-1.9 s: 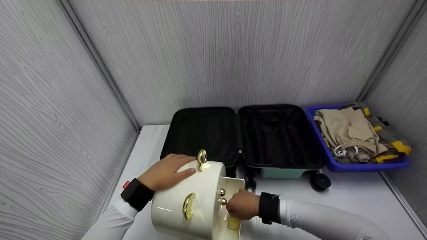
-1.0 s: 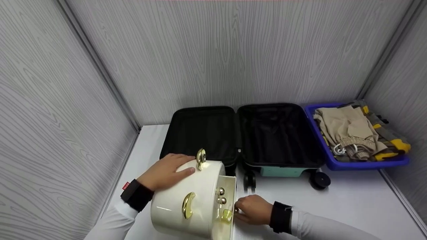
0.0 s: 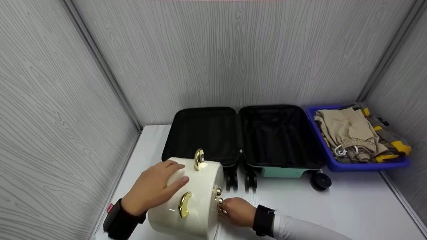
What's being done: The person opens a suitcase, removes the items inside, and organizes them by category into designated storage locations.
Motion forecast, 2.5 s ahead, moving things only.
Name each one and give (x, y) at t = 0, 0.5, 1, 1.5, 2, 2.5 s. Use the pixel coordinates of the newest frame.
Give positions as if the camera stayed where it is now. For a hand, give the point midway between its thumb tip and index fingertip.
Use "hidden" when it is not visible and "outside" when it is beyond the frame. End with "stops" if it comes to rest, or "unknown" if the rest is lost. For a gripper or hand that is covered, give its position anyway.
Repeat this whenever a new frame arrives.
cream cosmetic organizer box with gold handles: (187, 199) (169, 199) (159, 201) (135, 201) (125, 195) (124, 172)
left hand: (184, 169) (184, 197) (160, 207) (125, 200) (121, 193) (119, 166)
right hand: (218, 209) (200, 222) (218, 205) (234, 190) (248, 180) (271, 161)

